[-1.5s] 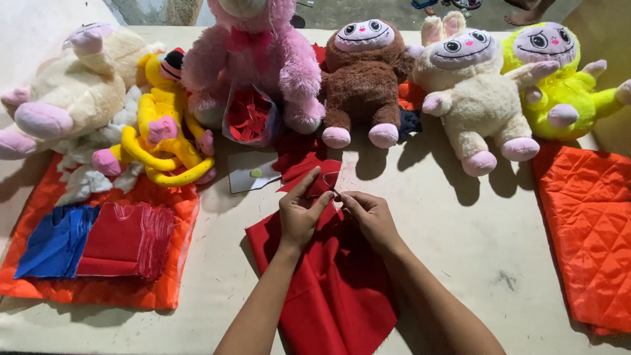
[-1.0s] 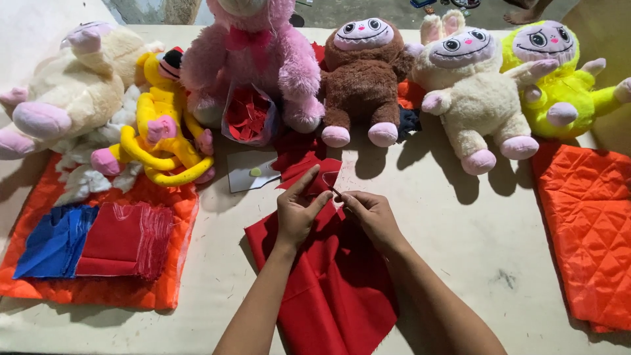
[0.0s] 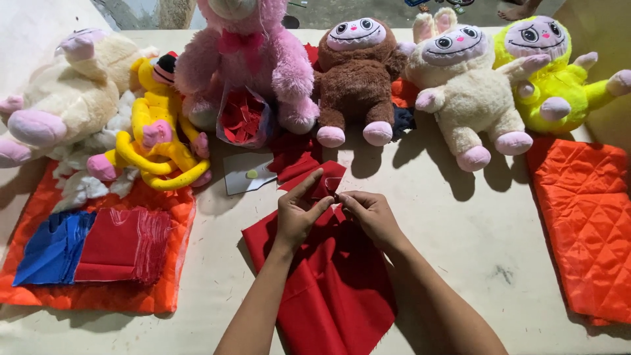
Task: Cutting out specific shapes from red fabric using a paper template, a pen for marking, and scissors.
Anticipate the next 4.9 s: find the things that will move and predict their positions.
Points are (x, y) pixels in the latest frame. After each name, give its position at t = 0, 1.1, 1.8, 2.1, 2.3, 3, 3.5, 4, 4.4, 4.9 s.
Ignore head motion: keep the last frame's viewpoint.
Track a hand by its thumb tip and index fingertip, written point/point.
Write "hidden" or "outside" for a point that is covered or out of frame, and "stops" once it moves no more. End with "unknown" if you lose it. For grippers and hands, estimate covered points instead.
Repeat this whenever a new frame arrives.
small black thread snips: (337, 195) (338, 196) (340, 197) (339, 195) (339, 193) (340, 191) (354, 181) (342, 195) (341, 196) (337, 192)
left hand: (332, 199)/(318, 166) (336, 200)/(318, 165) (336, 200)/(319, 166) (338, 199)/(320, 166) (338, 200)/(318, 167) (340, 201)/(319, 169) (314, 184)/(309, 170) (326, 192)/(315, 174) (328, 195)/(322, 175) (328, 189)/(327, 171)
right hand: (342, 195)/(332, 197) (343, 197)/(331, 197) (343, 196)/(332, 196) (342, 194)/(331, 195) (342, 193)/(331, 195) (345, 194)/(334, 196) (359, 185)/(348, 181) (352, 194)/(342, 200) (346, 198)/(339, 202) (345, 192)/(334, 189)

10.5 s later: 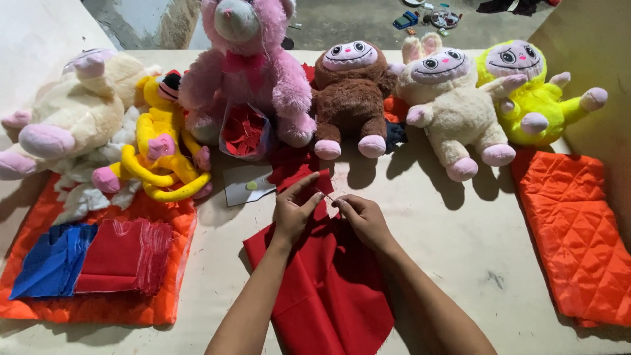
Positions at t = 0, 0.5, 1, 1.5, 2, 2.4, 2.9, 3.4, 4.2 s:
small shirt-shaped red fabric piece: (314, 187) (317, 189) (317, 187) (320, 189) (322, 192) (326, 198) (326, 201) (332, 205) (333, 210)
left hand: (323, 193)/(318, 171) (325, 198)/(323, 173) (327, 197)/(321, 171) (330, 200)/(325, 173) (332, 202)/(327, 175) (335, 210)/(334, 180) (336, 216)/(337, 186) (334, 225)/(341, 197) (334, 239)/(345, 206)
right hand: (339, 200)/(330, 202) (338, 199)/(330, 203) (341, 200)/(334, 207) (340, 200)/(332, 206) (340, 199)/(333, 204) (341, 200)/(340, 215) (340, 203)/(343, 219) (342, 215)/(346, 227) (335, 218)/(343, 227)

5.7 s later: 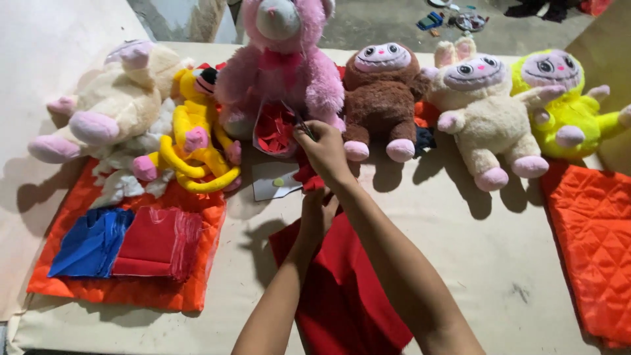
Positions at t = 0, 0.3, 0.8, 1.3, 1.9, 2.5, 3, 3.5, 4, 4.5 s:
small shirt-shaped red fabric piece: (314, 181) (328, 178) (353, 185) (361, 207) (351, 194) (354, 206) (350, 213) (354, 213) (353, 201) (346, 197)
small black thread snips: (305, 127) (356, 150) (385, 176) (377, 177) (388, 176) (376, 182) (376, 183) (373, 182) stops
left hand: (335, 195)/(335, 193) (338, 187)/(344, 177) (338, 187)/(327, 167) (360, 196)/(357, 190) (341, 190)/(339, 186) (367, 205)/(362, 200) (368, 204)/(363, 203) (364, 201)/(361, 202) (347, 184)/(351, 192) (344, 180)/(350, 189)
right hand: (293, 133)/(292, 127) (349, 143)/(354, 133) (371, 181)/(376, 187) (381, 179)/(367, 180) (374, 187)/(374, 180) (360, 194)/(363, 183) (362, 194)/(365, 181) (360, 193)/(362, 181) (354, 193)/(359, 175) (356, 190)/(360, 184)

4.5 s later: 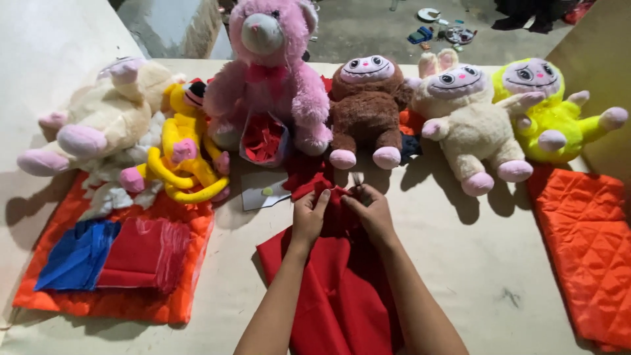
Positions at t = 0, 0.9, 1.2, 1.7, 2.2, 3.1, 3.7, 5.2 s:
small shirt-shaped red fabric piece: (332, 205) (337, 205) (338, 211) (337, 218) (329, 211) (326, 210) (325, 201) (323, 202)
small black thread snips: (358, 187) (358, 184) (361, 183) (364, 186) (356, 192) (348, 195) (350, 196) (341, 195)
left hand: (330, 188)/(336, 197) (337, 197)/(335, 192) (337, 198)/(336, 191) (343, 208)/(342, 203) (339, 199)/(339, 197) (330, 191)/(332, 192) (339, 194)/(328, 193) (332, 192)/(319, 191)
right hand: (342, 198)/(346, 192) (347, 194)/(348, 195) (353, 192)/(352, 192) (347, 195)/(350, 196) (356, 189)/(346, 194) (354, 193)/(348, 208) (333, 202)/(334, 201) (344, 193)/(336, 197)

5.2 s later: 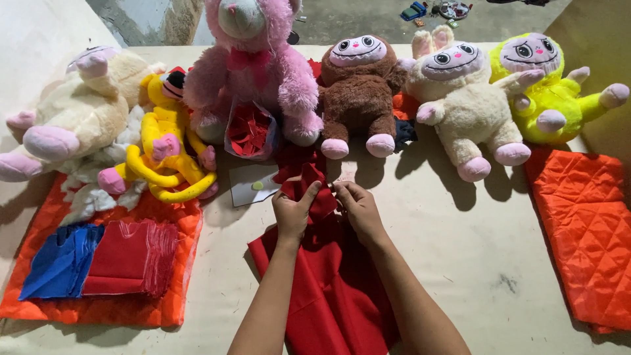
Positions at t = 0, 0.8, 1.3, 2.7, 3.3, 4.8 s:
small shirt-shaped red fabric piece: (315, 195) (322, 200) (322, 201) (322, 201) (323, 201) (332, 187)
small black thread snips: (333, 187) (335, 187) (335, 188) (336, 187) (336, 187) (362, 175)
left hand: (324, 185)/(311, 184) (329, 188)/(318, 190) (333, 187)/(322, 191) (332, 186)/(320, 193) (334, 186)/(324, 192) (313, 183)/(310, 174)
right hand: (337, 185)/(328, 190) (339, 187)/(330, 192) (342, 188)/(334, 195) (340, 186)/(332, 195) (341, 187)/(334, 194) (347, 182)/(350, 177)

